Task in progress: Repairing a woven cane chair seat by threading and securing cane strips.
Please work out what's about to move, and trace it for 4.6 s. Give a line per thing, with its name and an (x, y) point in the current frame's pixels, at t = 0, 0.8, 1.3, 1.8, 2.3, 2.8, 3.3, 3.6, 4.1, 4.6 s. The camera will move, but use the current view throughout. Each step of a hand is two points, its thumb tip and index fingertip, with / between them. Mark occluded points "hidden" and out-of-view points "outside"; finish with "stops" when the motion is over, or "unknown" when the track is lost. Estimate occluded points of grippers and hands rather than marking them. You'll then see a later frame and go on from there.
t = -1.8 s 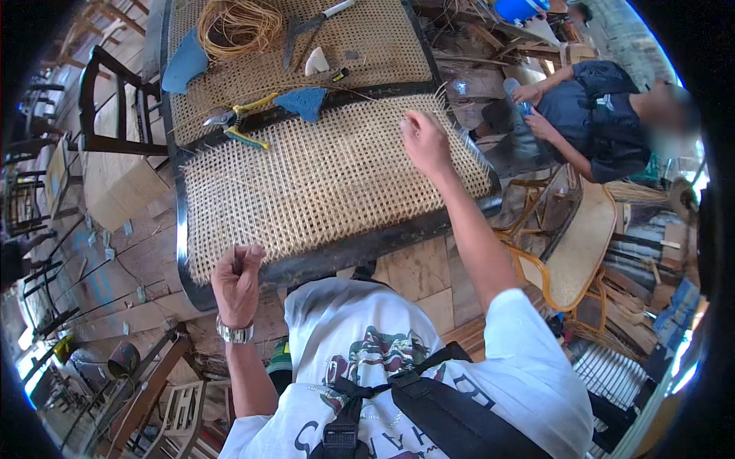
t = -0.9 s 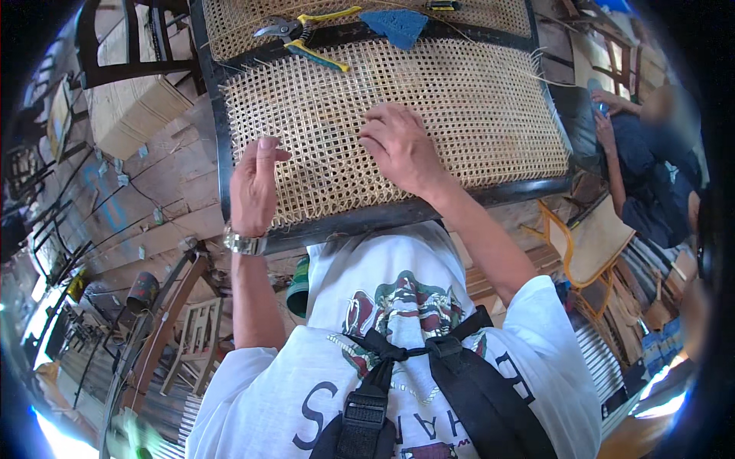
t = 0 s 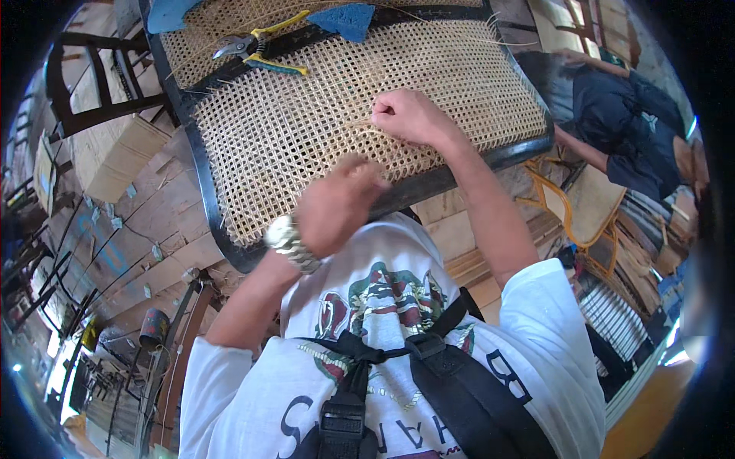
small metal blade tool: hidden hidden hidden hidden (322, 124) (326, 128) (330, 133) (320, 126) (304, 115) hidden
thin cane strip: (367, 120) (363, 129) (350, 131) (344, 123) (341, 123) (351, 120) (340, 126) (311, 117) (338, 118) (343, 124)
left hand: (369, 184)/(376, 175) (336, 129)/(321, 129) (334, 131)/(321, 137) (331, 125)/(302, 123) (318, 126)/(305, 128) (324, 125)/(317, 124) (336, 120)/(324, 144) (265, 109)/(239, 114) (304, 112)/(293, 124) (314, 123)/(305, 121)
right hand: (377, 118)/(383, 115) (381, 123)/(385, 126) (373, 129)/(374, 129) (351, 106)/(359, 104) (349, 116)/(361, 113) (359, 115)/(371, 118) (346, 131)/(355, 128) (358, 130)/(362, 125) (343, 119)/(355, 118) (355, 119)/(357, 120)

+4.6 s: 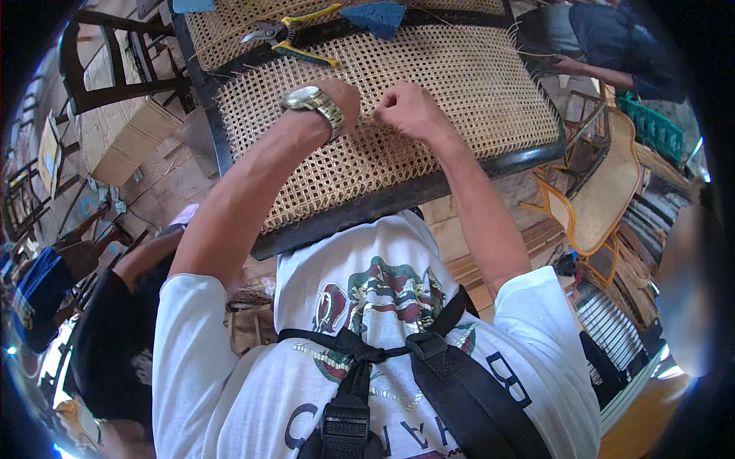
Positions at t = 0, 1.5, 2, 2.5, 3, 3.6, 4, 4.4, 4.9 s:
small metal blade tool: hidden (338, 104) (333, 105) hidden hidden hidden (194, 75) (253, 92) (334, 126)
thin cane strip: (370, 118) (392, 131) (388, 130) hidden hidden hidden (354, 21) (455, 29) (366, 112)
left hand: (341, 114)/(332, 112) (333, 112)/(326, 108) (330, 104)/(312, 106) (279, 95)/(263, 90) (250, 90)/(232, 89) (215, 92)/(199, 90) (200, 78)/(189, 90) (369, 137)/(379, 126) (326, 131)/(321, 133)
right hand: (382, 114)/(383, 116) (408, 112)/(401, 129) (397, 132)/(408, 138) (385, 134)/(392, 136) (373, 149)/(385, 148) (323, 113)/(324, 111) (359, 57)/(357, 60) (444, 51)/(441, 49) (377, 110)/(384, 114)

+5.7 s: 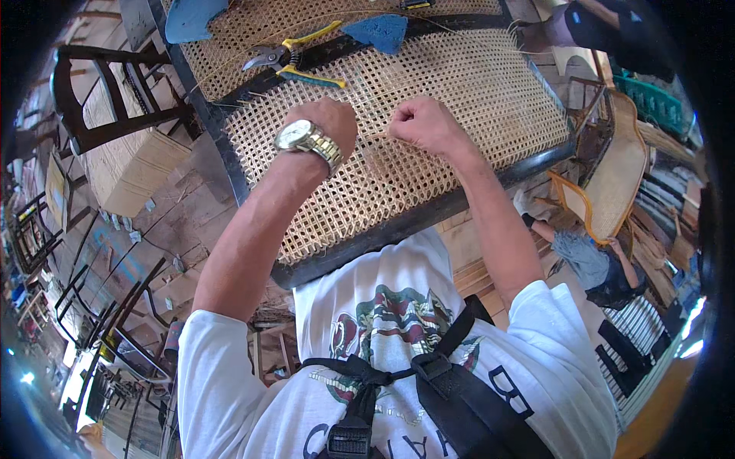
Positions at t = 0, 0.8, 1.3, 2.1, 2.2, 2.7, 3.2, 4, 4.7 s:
small metal blade tool: hidden hidden (326, 131) (318, 136) (316, 134) (331, 138) (344, 138) (348, 136) hidden
thin cane strip: (379, 135) (333, 118) (368, 132) (330, 129) (327, 130) (353, 120) (362, 132) (355, 132) (321, 100)
left hand: (342, 127)/(335, 131) (325, 123)/(296, 129) (323, 133)/(309, 140) (314, 139)/(304, 144) (314, 136)/(305, 140) (325, 138)/(313, 140) (333, 132)/(321, 137) (341, 134)/(330, 141) (310, 106)/(273, 109)
right hand: (395, 130)/(398, 133) (342, 124)/(340, 124) (360, 107)/(347, 115) (337, 134)/(332, 125) (336, 135)/(335, 127) (352, 113)/(353, 115) (375, 126)/(386, 125) (358, 131)/(370, 125) (341, 94)/(336, 99)

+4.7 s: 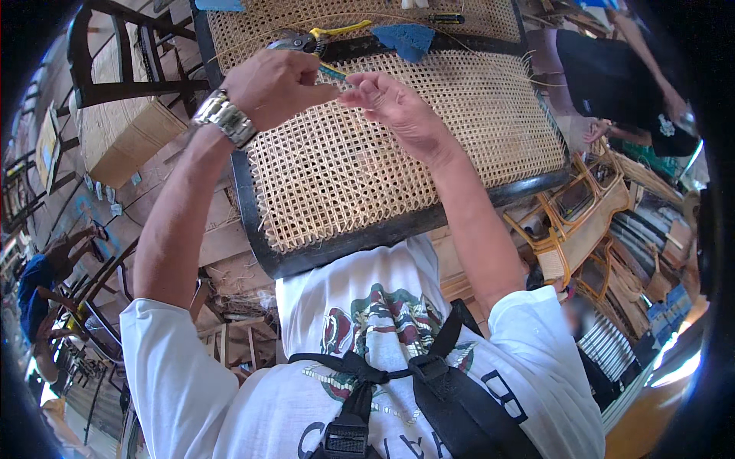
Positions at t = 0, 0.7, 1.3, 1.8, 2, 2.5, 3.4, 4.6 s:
small metal blade tool: hidden hidden hidden (331, 125) hidden hidden (328, 104) (258, 84)
thin cane strip: (342, 92) (364, 125) (326, 113) (350, 119) (354, 119) (347, 120) (375, 128) (354, 144)
left hand: (331, 96)/(292, 92) (346, 121)/(332, 125) (302, 100)/(274, 97) (333, 123)/(312, 124) (341, 119)/(321, 120) (337, 113)/(309, 121) (336, 116)/(319, 107) (264, 93)/(246, 89)
right hand: (364, 89)/(356, 94) (371, 121)/(384, 125) (361, 121)/(365, 121) (359, 114)/(371, 115) (364, 115)/(375, 120) (352, 126)/(360, 123) (380, 133)/(385, 135) (362, 142)/(370, 135)

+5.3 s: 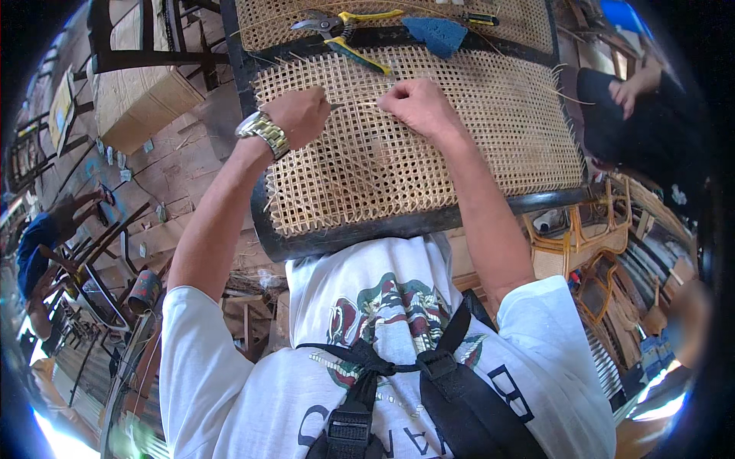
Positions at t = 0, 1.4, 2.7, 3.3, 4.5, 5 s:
thin cane strip: (367, 103) (354, 85) (301, 51) (356, 100) (347, 84) (345, 94)
left hand: (330, 105)/(317, 110) (315, 82)/(304, 87) (276, 45)/(258, 50) (328, 92)/(321, 96) (305, 80)/(295, 81) (314, 91)/(311, 93)
right hand: (384, 102)/(387, 107) (358, 85)/(359, 87) (317, 62)/(316, 71) (363, 98)/(371, 102) (346, 80)/(351, 86) (352, 92)/(363, 95)

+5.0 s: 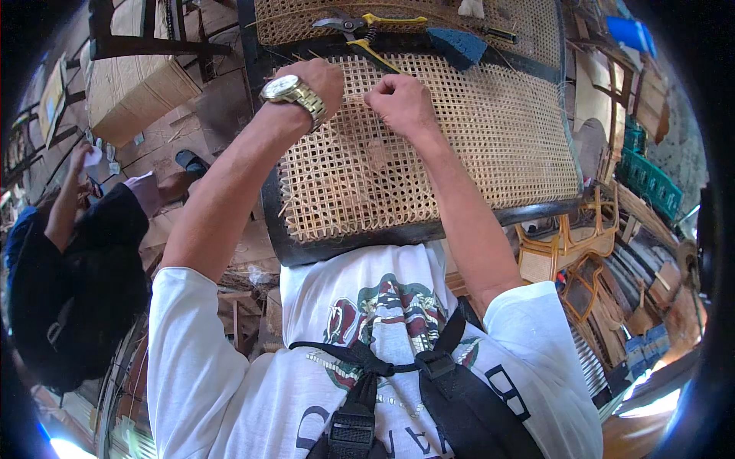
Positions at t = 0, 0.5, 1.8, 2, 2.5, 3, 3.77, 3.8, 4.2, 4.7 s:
small metal blade tool: hidden (337, 102) (323, 90) (304, 81) (257, 61) (214, 46) (288, 73) (291, 74) (331, 94) hidden
thin cane strip: (358, 98) (356, 99) (343, 87) (347, 93) (344, 92) (312, 88) (338, 88) (337, 88) (340, 89) (317, 59)
left hand: (328, 93)/(323, 93) (333, 101)/(324, 104) (319, 88)/(305, 90) (325, 86)/(315, 87) (342, 88)/(315, 104) (215, 46)/(203, 51) (320, 85)/(307, 87) (317, 84)/(307, 87) (323, 85)/(311, 90) (291, 55)/(263, 56)
right hand: (367, 96)/(376, 100) (367, 97)/(372, 100) (356, 87)/(364, 92) (360, 92)/(365, 96) (347, 94)/(356, 92) (326, 92)/(329, 83) (356, 84)/(359, 89) (357, 85)/(360, 89) (350, 88)/(352, 90) (331, 77)/(340, 70)

